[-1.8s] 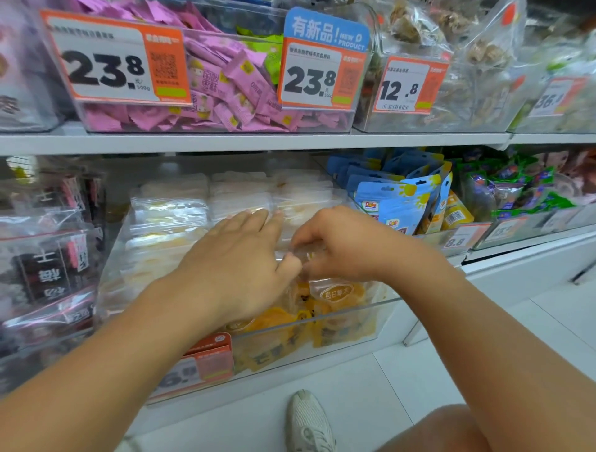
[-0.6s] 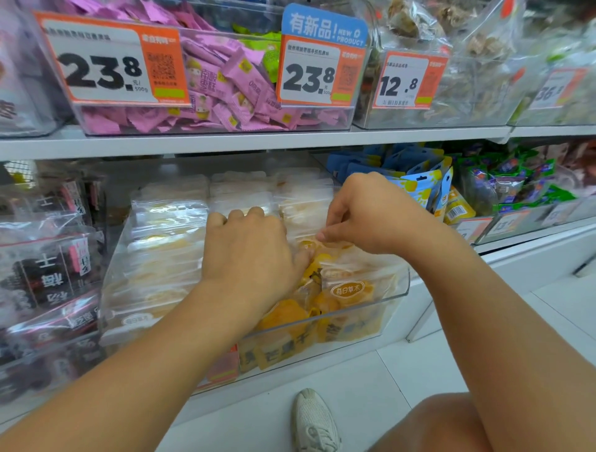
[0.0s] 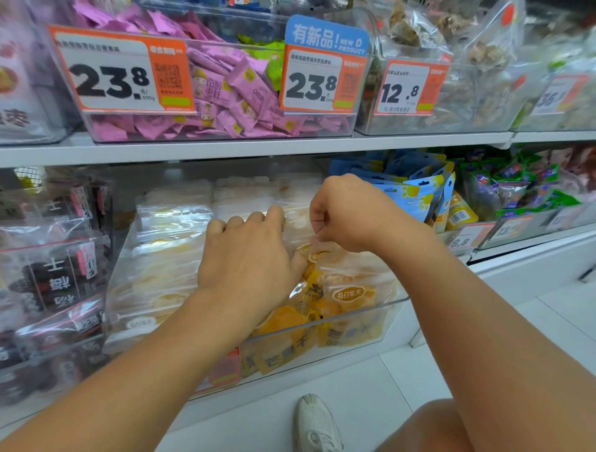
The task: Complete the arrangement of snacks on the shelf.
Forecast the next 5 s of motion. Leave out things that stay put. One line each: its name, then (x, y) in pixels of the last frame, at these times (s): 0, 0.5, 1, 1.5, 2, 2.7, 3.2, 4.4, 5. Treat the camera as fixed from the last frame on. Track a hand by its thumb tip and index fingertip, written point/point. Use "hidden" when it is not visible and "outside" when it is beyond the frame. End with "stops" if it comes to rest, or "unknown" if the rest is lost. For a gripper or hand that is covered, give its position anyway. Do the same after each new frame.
clear and yellow dried mango pouch: (324, 259) (319, 253) (323, 257) (346, 256) (343, 256) (337, 254) (334, 242) (334, 257) (335, 256)
left hand: (302, 241)/(279, 225) (300, 246)/(271, 225) (307, 245)/(312, 246) (328, 240)/(340, 224) (308, 234)/(321, 241) (331, 249)/(302, 267) (330, 240)/(321, 225) (315, 249)/(323, 239) (318, 223)/(339, 223)
right hand: (320, 234)/(323, 233) (353, 228)/(333, 230) (323, 242)/(323, 233) (369, 235)/(368, 238) (350, 250)/(351, 236) (352, 250)/(352, 250) (358, 224)/(362, 209) (373, 249)/(361, 240) (349, 245)/(349, 241)

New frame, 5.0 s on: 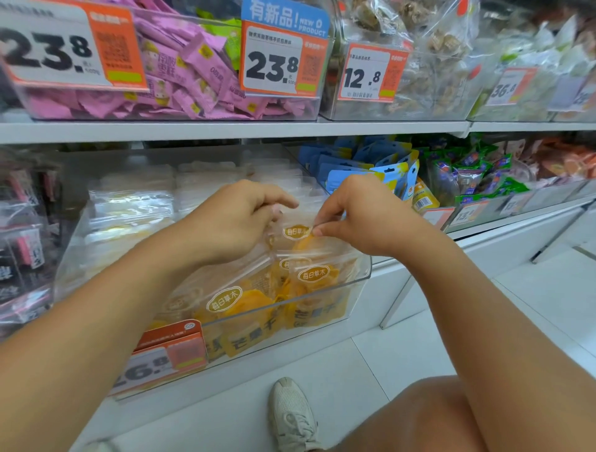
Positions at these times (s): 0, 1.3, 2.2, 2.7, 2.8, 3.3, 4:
clear and yellow dried mango pouch: (300, 240) (307, 254) hidden hidden hidden hidden hidden
left hand: (282, 207)/(303, 207) (307, 239)/(294, 250) (344, 241)/(322, 251) (311, 261)/(292, 206) (285, 265)/(279, 202) outside outside
right hand: (313, 228)/(313, 225) (337, 255)/(333, 247) (333, 273)/(333, 222) (323, 213)/(324, 216) (290, 198)/(290, 198) outside outside

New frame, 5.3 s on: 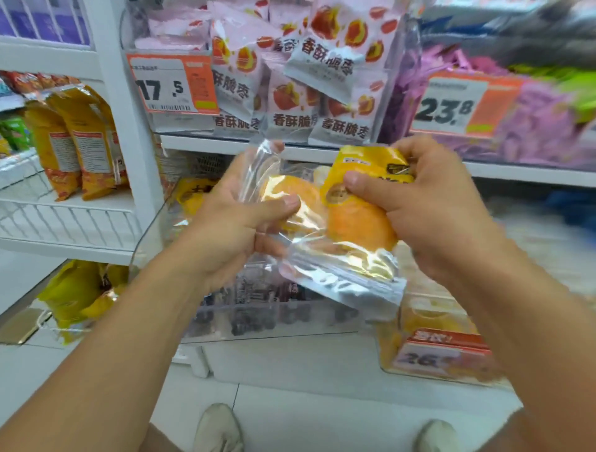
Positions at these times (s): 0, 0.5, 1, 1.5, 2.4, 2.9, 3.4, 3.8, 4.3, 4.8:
clear and yellow dried mango pouch: (291, 205) (498, 211) (509, 217) (541, 220) outside outside (555, 220) (501, 268) (466, 279) (459, 296)
clear and yellow dried mango pouch: (361, 216) outside (519, 172) (545, 207) (539, 189) (539, 192) (498, 198) (452, 249) (433, 260) (429, 277)
left hand: (302, 201)/(288, 133) (440, 211)/(449, 169) (474, 178)/(438, 165) (517, 168)/(482, 171) (469, 284)/(472, 272) (452, 281)/(460, 267) (428, 272)/(418, 261) (411, 262)/(415, 260) (405, 255)/(422, 253) (410, 259)/(409, 259)
right hand: (342, 172)/(374, 160) outside (525, 191)/(504, 177) (506, 233)/(513, 204) (567, 215)/(544, 191) (567, 214)/(540, 186) (511, 233)/(494, 198) (470, 289)/(453, 263) (467, 271)/(478, 274) (452, 296)/(479, 295)

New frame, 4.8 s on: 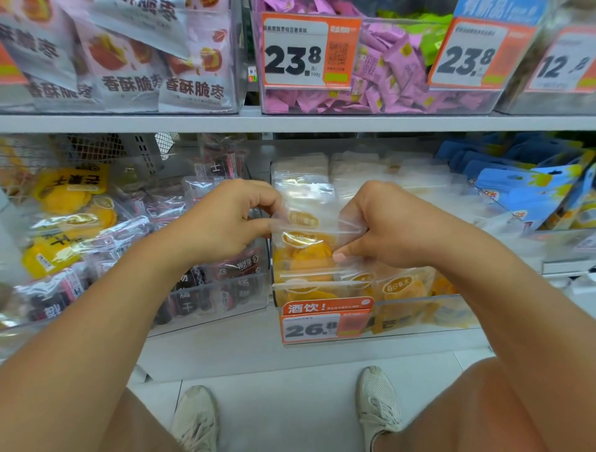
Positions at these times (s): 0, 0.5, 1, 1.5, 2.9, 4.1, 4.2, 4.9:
clear and yellow dried mango pouch: (312, 255) (312, 241) (314, 245) (318, 261) hidden hidden hidden hidden
clear and yellow dried mango pouch: (307, 240) (309, 223) (307, 230) (309, 248) hidden hidden hidden hidden
clear and yellow dried mango pouch: (70, 196) (70, 196) (70, 196) (70, 196) (74, 197) (307, 118) (333, 132) (444, 142)
clear and yellow dried mango pouch: (56, 250) (56, 250) (56, 250) (56, 250) (70, 239) (194, 152) (264, 155) (472, 81)
left hand: (287, 225)/(287, 225) (298, 253)/(279, 202) (310, 297)/(288, 280) (305, 282)/(291, 274) (80, 264)/(33, 252) (227, 149)/(220, 137) (304, 166)/(284, 131) (405, 154)/(376, 127)
right hand: (327, 256)/(349, 251) (331, 247)/(332, 230) (298, 230)/(302, 222) (300, 250)/(304, 243) (67, 223)/(106, 200) (288, 134)/(288, 111) (328, 146)/(323, 128) (436, 149)/(438, 134)

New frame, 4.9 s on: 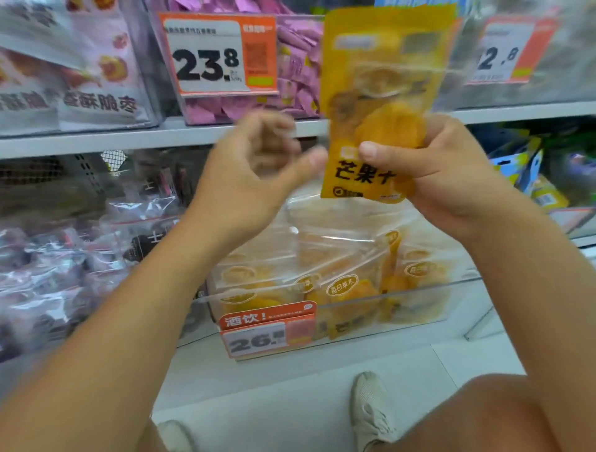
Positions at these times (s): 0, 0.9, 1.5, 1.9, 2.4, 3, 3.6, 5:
clear and yellow dried mango pouch: (377, 144) (377, 251) (398, 252) (372, 258) (364, 266) (360, 268) (366, 265) (341, 285)
clear and yellow dried mango pouch: (386, 79) (381, 206) (402, 211) (368, 218) (368, 228) (374, 231) (374, 229) (336, 258)
left hand: (331, 162)/(303, 133) (334, 232)/(332, 235) (345, 246)/(346, 244) (329, 226)/(315, 242) (344, 241)/(339, 234) (318, 240)/(318, 244) (322, 242)/(321, 244) (323, 274)/(317, 204)
right hand: (364, 154)/(366, 137) (361, 274)/(353, 221) (394, 274)/(412, 266) (363, 277)/(378, 251) (357, 267)/(351, 232) (373, 257)/(366, 239) (378, 248)/(370, 233) (334, 227)/(334, 228)

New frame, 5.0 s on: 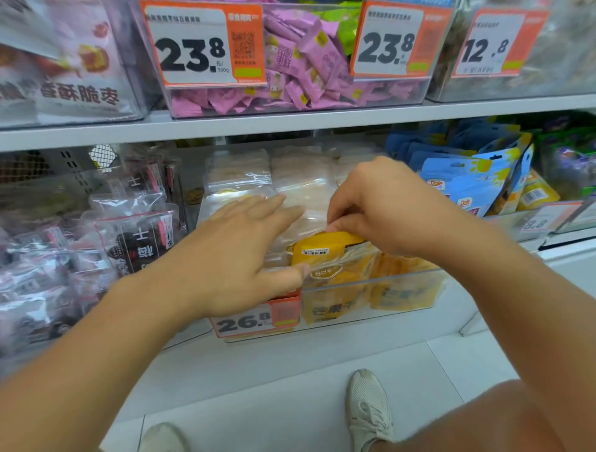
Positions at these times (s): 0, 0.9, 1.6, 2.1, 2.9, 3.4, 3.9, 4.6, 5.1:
clear and yellow dried mango pouch: (328, 253) (356, 149) (238, 197) (240, 251) (244, 267) (242, 266) (243, 273) stops
left hand: (314, 269)/(308, 199) (345, 191)/(328, 140) (228, 193)/(230, 171) (239, 242)/(214, 235) (216, 275)/(222, 227) (214, 276)/(217, 228) (215, 254)/(213, 227) (220, 229)/(220, 219) (233, 208)/(242, 201)
right hand: (326, 222)/(325, 223) (386, 155)/(383, 133) (274, 249)/(283, 236) (250, 244)/(257, 238) (260, 268)/(270, 264) (243, 261)/(258, 253) (247, 265)/(263, 263) (211, 228)/(238, 205) (234, 183)/(236, 188)

